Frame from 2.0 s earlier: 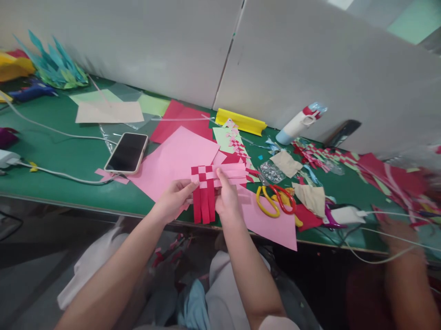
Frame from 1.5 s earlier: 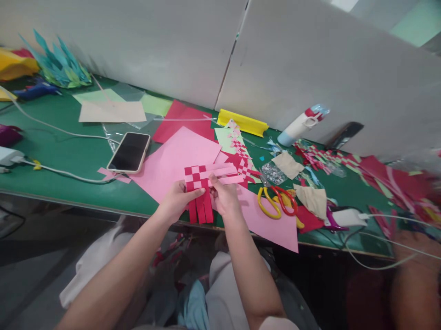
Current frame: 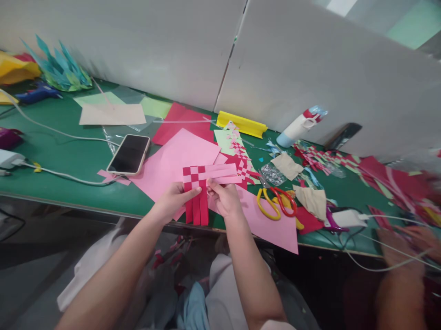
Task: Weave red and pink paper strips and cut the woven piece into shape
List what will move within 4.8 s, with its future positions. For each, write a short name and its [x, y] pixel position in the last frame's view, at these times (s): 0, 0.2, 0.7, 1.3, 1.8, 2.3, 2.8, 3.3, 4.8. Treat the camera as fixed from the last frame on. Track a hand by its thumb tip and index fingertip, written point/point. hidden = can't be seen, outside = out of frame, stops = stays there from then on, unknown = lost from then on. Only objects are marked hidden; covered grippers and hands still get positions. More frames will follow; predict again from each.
left hand: [203, 188]/[207, 190] [203, 186]/[205, 190] [201, 185]/[206, 193] [190, 174]/[204, 182] [195, 177]/[201, 184] [195, 177]/[201, 182] [202, 185]/[204, 188] [201, 184]/[200, 188] [199, 194]/[196, 194]

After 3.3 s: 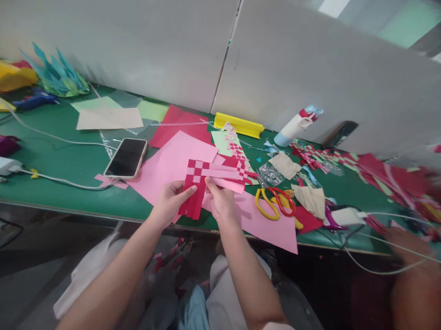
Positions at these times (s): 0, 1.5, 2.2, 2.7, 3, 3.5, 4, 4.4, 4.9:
red and pink woven paper strips: [203, 178] [196, 191] [192, 192] [190, 189] [189, 188] [184, 190] [177, 201] [175, 215] [175, 223]
left hand: [198, 186]/[197, 190] [196, 196]/[193, 196] [195, 190]/[192, 194] [194, 193]/[192, 192] [193, 193]/[191, 192] [185, 195]/[179, 197] [174, 198]/[171, 199] [157, 227]/[165, 234] [171, 231]/[175, 241]
right hand: [206, 176]/[209, 183] [201, 186]/[203, 191] [207, 186]/[206, 187] [208, 192]/[209, 179] [207, 193]/[209, 180] [200, 199]/[200, 185] [191, 212]/[191, 198] [192, 225]/[191, 209] [193, 234]/[193, 216]

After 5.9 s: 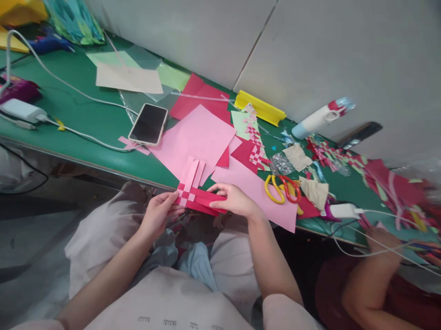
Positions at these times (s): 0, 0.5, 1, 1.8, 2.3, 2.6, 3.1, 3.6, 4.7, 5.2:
red and pink woven paper strips: [193, 193] [193, 194] [191, 193] [209, 172] [218, 163] [211, 164] [210, 168] stops
left hand: [183, 192]/[181, 198] [188, 196]/[184, 201] [186, 195]/[183, 201] [194, 171]/[200, 171] [219, 156]/[207, 168] [213, 160]/[206, 168] [214, 154]/[203, 167] [213, 156]/[206, 167] [205, 153]/[205, 147] [207, 155]/[209, 150]
right hand: [210, 206]/[208, 194] [206, 193]/[202, 193] [207, 196]/[206, 194] [213, 167]/[213, 179] [222, 155]/[231, 169] [218, 158]/[220, 151] [217, 160]/[213, 156] [215, 159]/[214, 158] [216, 154]/[212, 149] [213, 152]/[211, 153]

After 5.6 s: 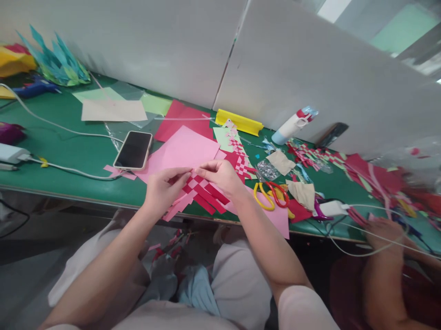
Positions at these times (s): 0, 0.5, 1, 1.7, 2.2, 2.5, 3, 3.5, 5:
red and pink woven paper strips: [194, 189] [194, 193] [192, 193] [201, 191] [204, 187] [206, 188] [204, 185] [200, 186] [199, 183]
left hand: [189, 174]/[191, 171] [189, 177]/[192, 173] [190, 175]/[194, 175] [201, 176]/[199, 170] [195, 171]/[196, 174] [197, 182]/[195, 182] [198, 179]/[193, 183] [200, 193]/[192, 190] [194, 184]/[177, 190]
right hand: [193, 172]/[194, 173] [195, 176]/[195, 174] [193, 174]/[194, 176] [205, 177]/[202, 169] [211, 177]/[209, 170] [212, 175]/[211, 169] [210, 174]/[208, 165] [202, 193]/[203, 171] [203, 186]/[211, 192]

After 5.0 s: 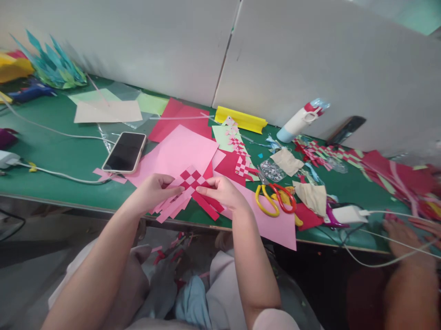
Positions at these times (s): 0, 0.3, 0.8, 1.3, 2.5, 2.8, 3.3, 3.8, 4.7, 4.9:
red and pink woven paper strips: [190, 187] [195, 179] [187, 181] [172, 170] [188, 180] [186, 182] [189, 179] [189, 178] [188, 175] [186, 175]
left hand: [185, 189]/[165, 196] [184, 183]/[176, 179] [176, 164]/[187, 174] [168, 163]/[168, 165] [183, 171]/[183, 172] [182, 169]/[183, 172] [186, 171]/[185, 180] [186, 170]/[183, 181] [186, 175]/[182, 182] [186, 176]/[181, 183]
right hand: [194, 191]/[204, 197] [195, 185]/[200, 191] [203, 181]/[190, 175] [215, 170]/[213, 159] [197, 172]/[199, 169] [192, 179]/[194, 172] [196, 175]/[198, 172] [196, 175]/[198, 170] [199, 173]/[200, 181] [199, 173]/[201, 181]

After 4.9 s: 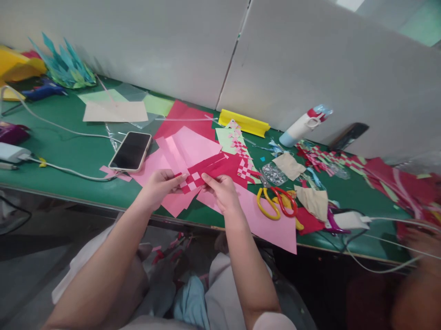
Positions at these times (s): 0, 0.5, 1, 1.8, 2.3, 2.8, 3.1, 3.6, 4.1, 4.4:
red and pink woven paper strips: [190, 175] [189, 188] [189, 194] [189, 192] [189, 193] [190, 198] [190, 199] [190, 205] stops
left hand: [190, 176]/[184, 183] [186, 190]/[178, 196] [169, 186]/[165, 185] [172, 207]/[177, 203] [177, 211]/[183, 205] [176, 213]/[182, 208] [176, 218]/[183, 210] [172, 217]/[181, 215] [168, 220]/[178, 215] [166, 220]/[178, 214]
right hand: [203, 173]/[204, 182] [212, 184]/[214, 178] [214, 193]/[218, 189] [196, 202]/[193, 200] [194, 204]/[191, 202] [191, 214]/[187, 213] [201, 197]/[196, 198] [200, 204]/[197, 208] [197, 202]/[193, 205] [196, 203]/[194, 208]

